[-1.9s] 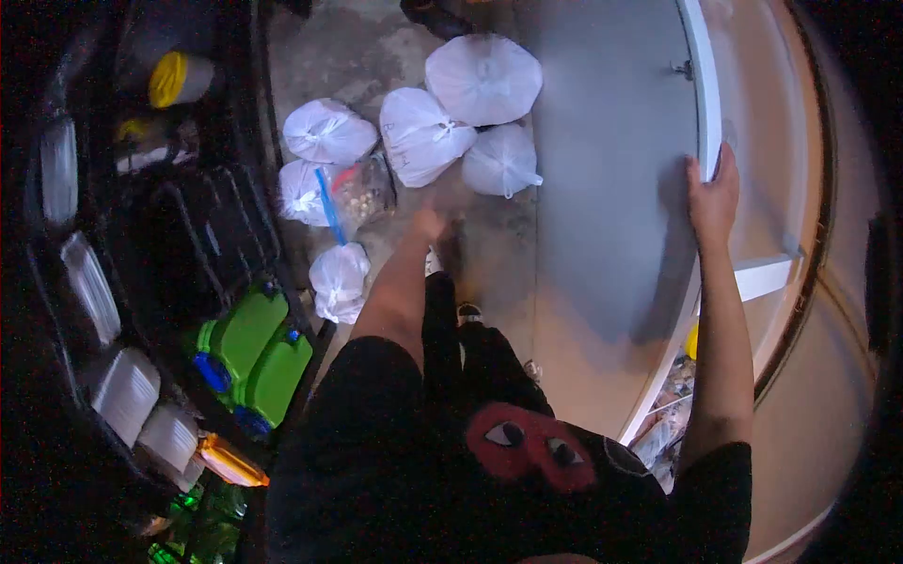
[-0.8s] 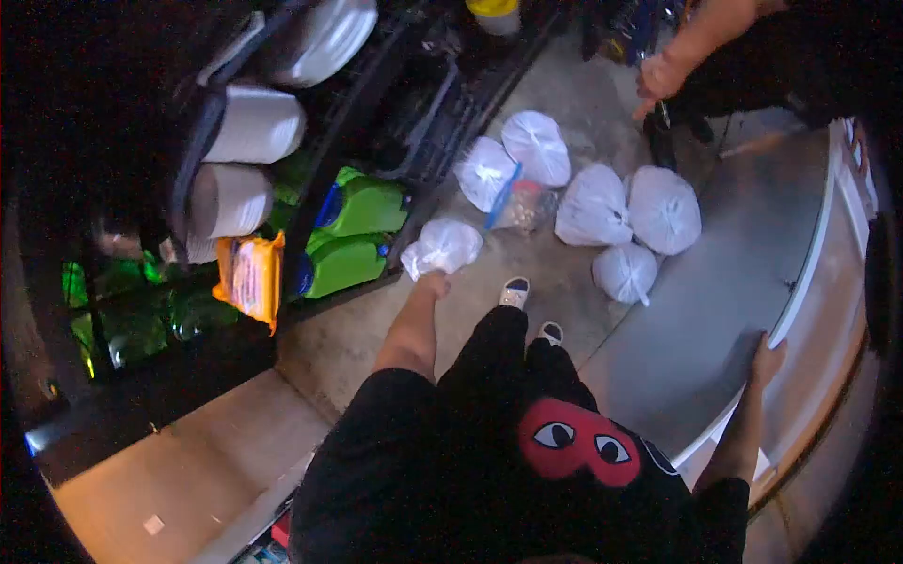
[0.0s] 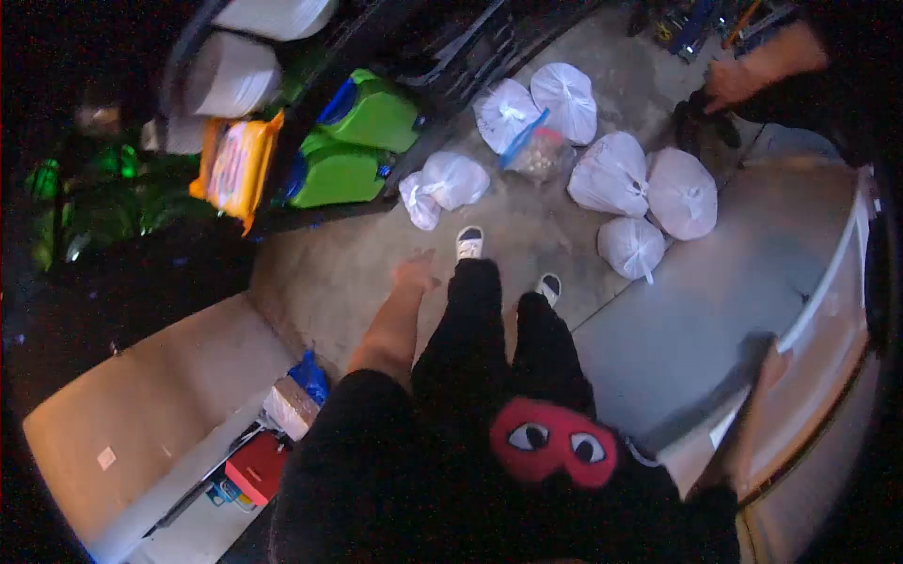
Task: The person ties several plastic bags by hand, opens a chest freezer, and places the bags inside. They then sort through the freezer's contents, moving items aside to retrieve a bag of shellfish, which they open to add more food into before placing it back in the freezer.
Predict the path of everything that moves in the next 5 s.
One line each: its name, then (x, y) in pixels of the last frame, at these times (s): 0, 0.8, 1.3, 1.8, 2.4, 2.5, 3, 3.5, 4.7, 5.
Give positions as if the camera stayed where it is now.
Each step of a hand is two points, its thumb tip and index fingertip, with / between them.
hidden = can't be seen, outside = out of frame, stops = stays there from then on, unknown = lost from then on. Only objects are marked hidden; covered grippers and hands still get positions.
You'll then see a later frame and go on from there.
small knotted white plastic bag: (447, 185) (452, 179) (450, 183) (450, 182) (465, 191) stops
left hand: (436, 284)/(432, 254) (479, 176)/(482, 166) (426, 199)/(412, 203) (421, 208)/(408, 205) (435, 242)/(434, 245) (477, 234)/(473, 230) (695, 220)/(705, 210) (777, 401)/(794, 402) (769, 382)/(786, 379) (769, 385)/(788, 380)
right hand: (774, 338)/(772, 340) (604, 329)/(612, 336) (617, 326)/(628, 332) (625, 322)/(638, 326) (771, 341)/(779, 355) (772, 339)/(778, 350) (704, 428)/(717, 437) (608, 515)/(611, 521) (653, 405)/(647, 421) (706, 354)/(724, 364)

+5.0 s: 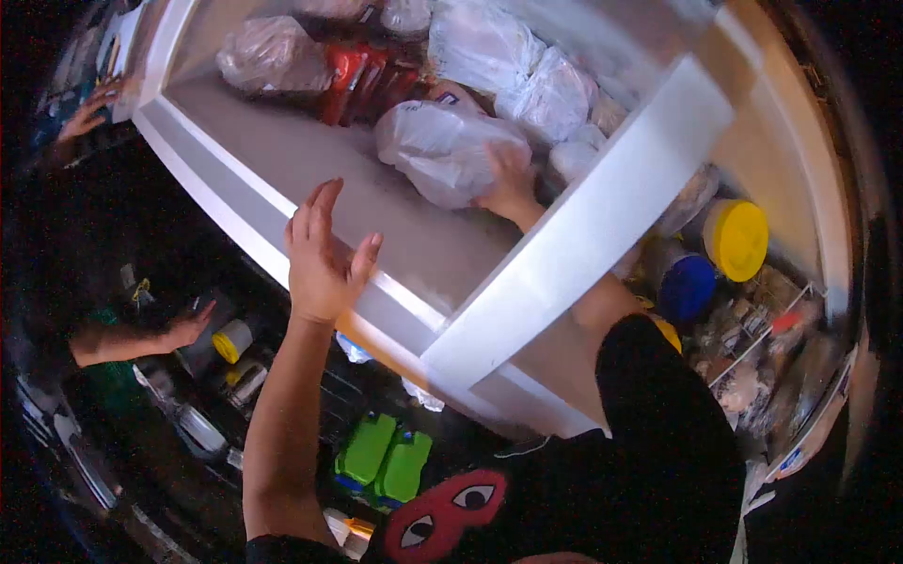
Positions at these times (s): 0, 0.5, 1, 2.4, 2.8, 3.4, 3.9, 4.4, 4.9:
clear bag of pale frozen food: (666, 179) (670, 174) (674, 168) hidden hidden (652, 341) (652, 341) hidden hidden
left hand: (374, 238)/(336, 184) (380, 241)/(346, 187) (369, 239)/(337, 188) (389, 218)/(381, 174) (458, 259)/(445, 214) (368, 262)/(357, 220) (361, 280)/(344, 244) (414, 263)/(387, 212) (430, 280)/(418, 247)
right hand: (479, 199)/(491, 144) (530, 195)/(538, 151) (660, 184)/(692, 156) (631, 461)/(648, 453) (454, 478)/(457, 476) (515, 499)/(520, 495) (502, 481)/(502, 478) (484, 499)/(480, 503) (500, 527)/(493, 537)

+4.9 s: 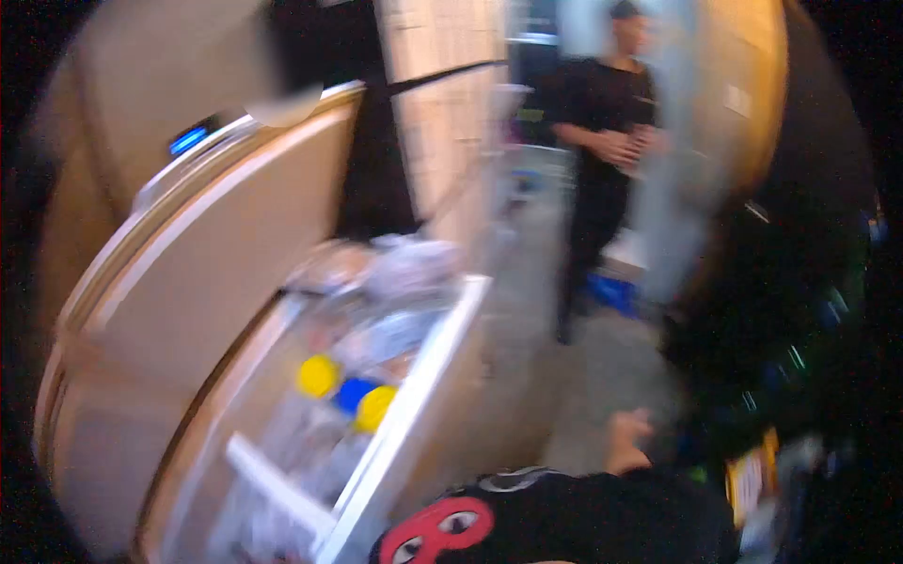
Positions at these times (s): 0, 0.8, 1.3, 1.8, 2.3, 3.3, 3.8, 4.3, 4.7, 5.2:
left hand: (289, 531)/(278, 533) (292, 545)/(274, 554) (310, 437)/(293, 438) (321, 412)/(305, 411) (301, 466)/(285, 465) (296, 447)/(280, 447) (295, 446)/(281, 447) unknown
right hand: (617, 398)/(640, 389) (323, 367)/(312, 344) (418, 296)/(413, 276) (514, 272)/(512, 262) (519, 296)/(517, 286) (398, 373)/(385, 366) (408, 384)/(402, 378) unknown

